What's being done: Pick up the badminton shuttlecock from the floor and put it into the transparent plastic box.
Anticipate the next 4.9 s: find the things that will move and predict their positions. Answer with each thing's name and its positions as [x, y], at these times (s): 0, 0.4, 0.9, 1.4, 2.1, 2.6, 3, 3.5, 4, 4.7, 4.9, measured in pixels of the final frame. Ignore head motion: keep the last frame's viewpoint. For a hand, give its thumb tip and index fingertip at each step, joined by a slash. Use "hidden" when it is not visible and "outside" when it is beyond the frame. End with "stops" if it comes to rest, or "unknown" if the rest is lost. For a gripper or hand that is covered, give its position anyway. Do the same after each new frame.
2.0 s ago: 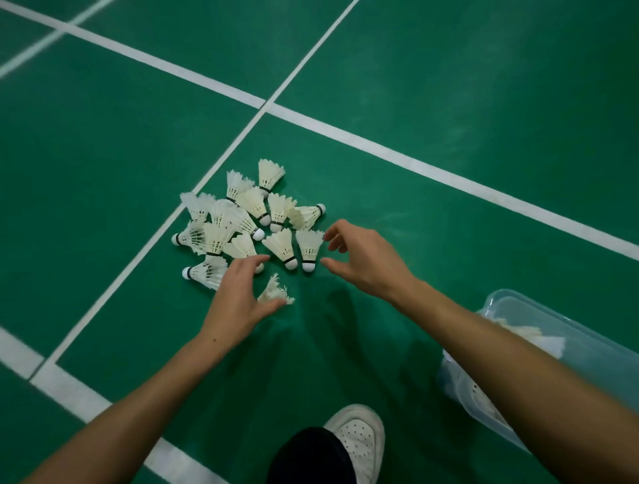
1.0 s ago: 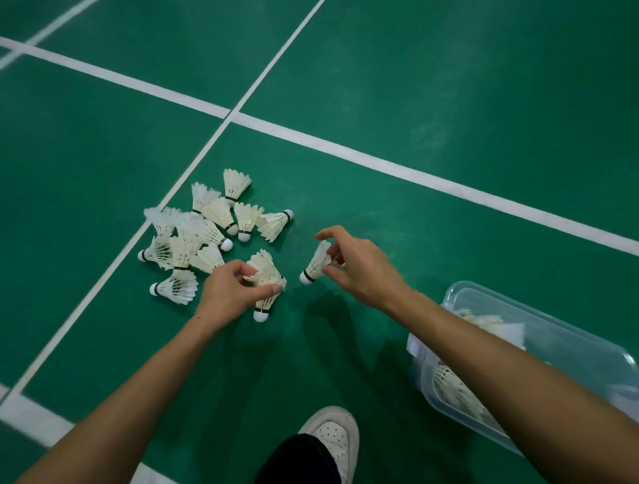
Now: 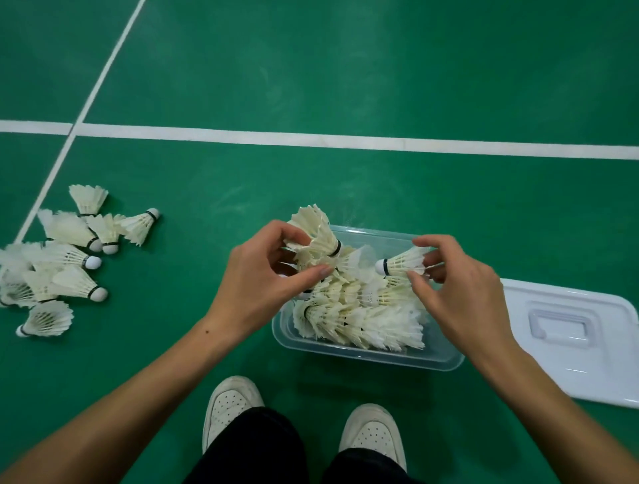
white feather shuttlecock: [403, 262] [362, 262] [370, 262] hidden hidden hidden hidden hidden hidden hidden hidden
pair of cream shuttlecocks: [313, 236] [320, 248] [334, 258] [351, 264] [357, 264] [362, 261] [397, 253] [409, 263] [394, 266] [367, 265] [367, 265]
left hand: [329, 272]/[306, 247] [332, 279]/[317, 255] [343, 282]/[336, 259] [353, 283]/[363, 235] [350, 284]/[342, 239] [364, 278]/[358, 231] [404, 278]/[401, 222] [403, 283]/[393, 246] [403, 279]/[389, 248] [352, 253]/[333, 222] [268, 245]/[250, 209]
right hand: [408, 272]/[416, 242] [370, 274]/[377, 248] [378, 272]/[390, 236] [368, 281]/[367, 242] [391, 277]/[401, 249] [394, 268]/[406, 247] [413, 267]/[419, 256] [426, 275]/[431, 268] [402, 273]/[407, 267] [394, 252]/[410, 228] [330, 237]/[346, 204]

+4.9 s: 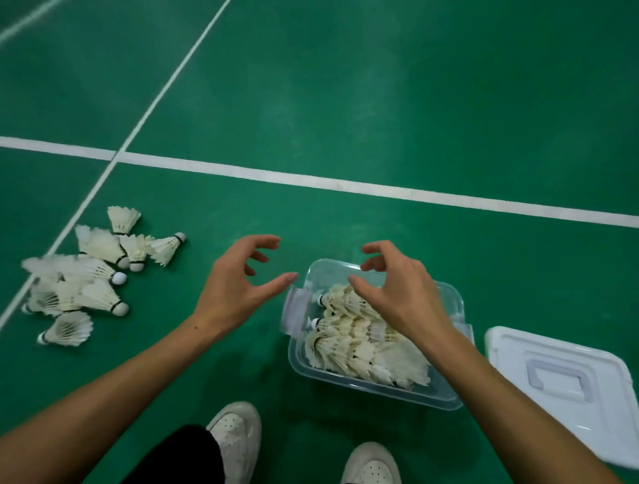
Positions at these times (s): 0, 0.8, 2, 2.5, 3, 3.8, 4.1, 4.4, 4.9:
cream feather shuttlecock: [166, 247] [166, 247] [173, 245] [223, 221] [390, 256] [339, 314] stops
cream feather shuttlecock: [135, 250] [135, 250] [160, 248] [195, 226] [316, 231] [299, 228] [312, 241] [331, 268] [356, 279]
cream feather shuttlecock: [106, 247] [106, 247] [150, 270] [184, 257] [301, 273] [288, 267] [301, 281] [303, 300] [325, 293]
left hand: [293, 277]/[278, 243] [105, 279]/[80, 254] [164, 257]/[158, 234] [192, 238]/[181, 235] [313, 248]/[299, 242] [295, 247]/[283, 243] [307, 262]/[296, 256] [324, 279]/[315, 274] [354, 279]/[359, 264]
right hand: [347, 274]/[363, 246] [121, 270]/[131, 245] [179, 239]/[177, 226] [237, 216]/[234, 206] [408, 250]/[417, 245] [348, 304]/[354, 300] [346, 305]/[349, 302] [356, 301]/[362, 278] [367, 297]/[368, 288]

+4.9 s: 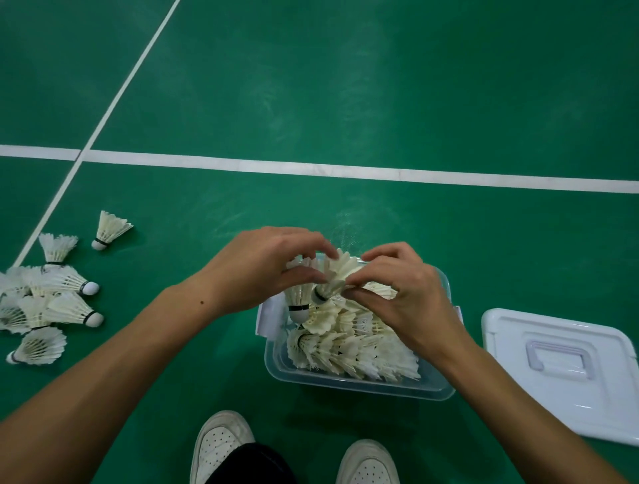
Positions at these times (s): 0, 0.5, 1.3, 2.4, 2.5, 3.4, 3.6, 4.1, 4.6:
cream feather shuttlecock: [334, 275] [328, 311] [328, 319] hidden hidden hidden hidden hidden hidden
cream feather shuttlecock: [299, 294] [278, 260] [332, 279] [337, 315] [336, 313] [325, 323] hidden hidden hidden
left hand: [330, 277]/[337, 258] [287, 260]/[279, 245] [332, 297]/[326, 276] [318, 335]/[315, 302] [323, 332]/[320, 300] [234, 296]/[223, 259] [153, 300]/[140, 265] [33, 335]/[5, 311] [46, 378]/[21, 325]
right hand: [349, 294]/[351, 283] [329, 328]/[330, 326] [339, 304]/[339, 267] [345, 333]/[350, 324] [342, 332]/[347, 322] [292, 288]/[305, 250] [209, 291]/[228, 255] [70, 307]/[79, 274] [76, 302]/[43, 281]

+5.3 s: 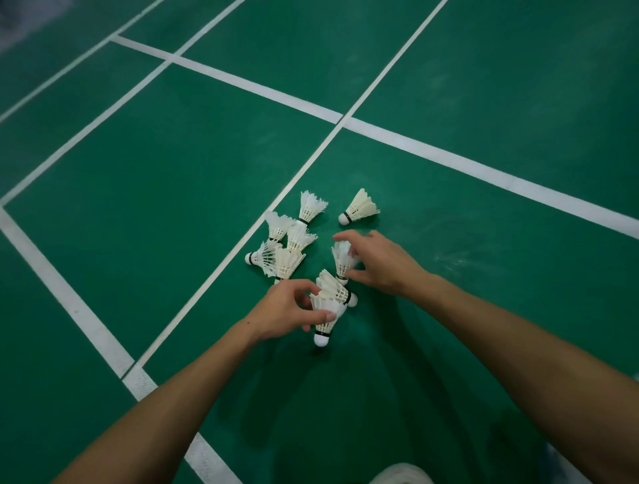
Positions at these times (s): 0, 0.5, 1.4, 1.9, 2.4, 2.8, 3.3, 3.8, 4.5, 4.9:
white feather shuttlecock: [344, 259] [565, 313] outside outside hidden hidden hidden hidden outside outside
cream feather shuttlecock: [334, 287] [482, 307] outside outside outside outside outside outside hidden hidden
white feather shuttlecock: [326, 317] [469, 352] outside outside outside outside outside outside outside outside
left hand: [335, 316]/[322, 296] [474, 365]/[469, 328] outside outside outside outside outside outside outside outside
right hand: [343, 273]/[334, 235] [547, 334]/[577, 281] outside outside outside outside outside outside outside outside

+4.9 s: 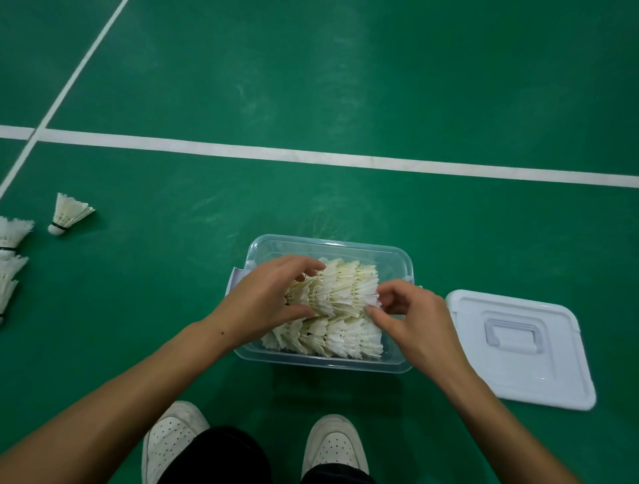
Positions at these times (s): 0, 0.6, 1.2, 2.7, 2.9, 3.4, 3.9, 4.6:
frayed white shuttlecock: [1, 268] [1, 268] [1, 268] [53, 273] [83, 259] [317, 233] [408, 279] [380, 300]
cream feather shuttlecock: outside outside outside [21, 284] [56, 270] [213, 256] [293, 270] [316, 280]
white feather shuttlecock: outside outside outside outside [31, 287] [170, 262] [254, 273] [279, 281]
left hand: [317, 312]/[323, 266] [306, 293]/[293, 240] [61, 305]/[29, 261] [32, 309]/outside [70, 298]/[36, 255] [210, 289]/[189, 230] [293, 295]/[276, 244] [316, 304]/[303, 254]
right hand: [366, 310]/[373, 301] [370, 300]/[381, 274] [105, 297]/[127, 250] [41, 297]/[26, 275] [69, 285]/[67, 260] [329, 251]/[333, 225] [418, 296]/[423, 271] [382, 314]/[387, 274]

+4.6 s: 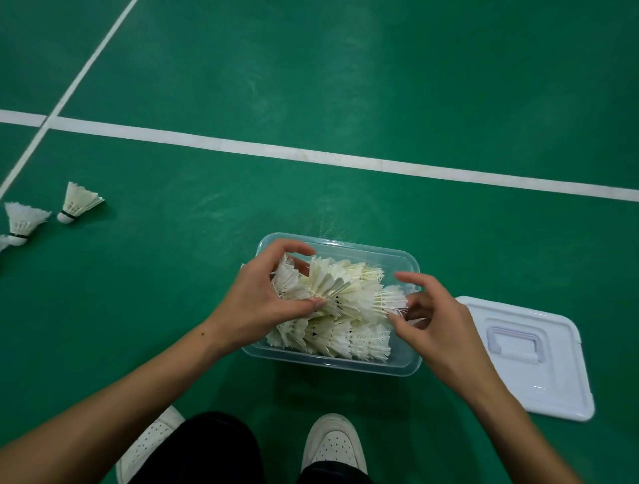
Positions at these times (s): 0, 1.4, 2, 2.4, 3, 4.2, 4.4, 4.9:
cream feather shuttlecock: [326, 280] [285, 328] [274, 331] [277, 337] [275, 329] hidden hidden hidden
white feather shuttlecock: [289, 279] [222, 257] [239, 280] [277, 292] [321, 329] hidden hidden hidden
left hand: [325, 304]/[313, 254] [263, 280]/[248, 224] [260, 294]/[262, 239] [291, 319]/[292, 228] [284, 352]/[286, 298] [172, 285]/[154, 244] [83, 284]/[58, 251] outside
right hand: [388, 317]/[395, 278] [292, 343]/[295, 302] [290, 346]/[308, 315] [293, 317]/[310, 274] [329, 350]/[344, 302] [210, 292]/[226, 244] [123, 274]/[144, 233] [60, 215]/[71, 185]

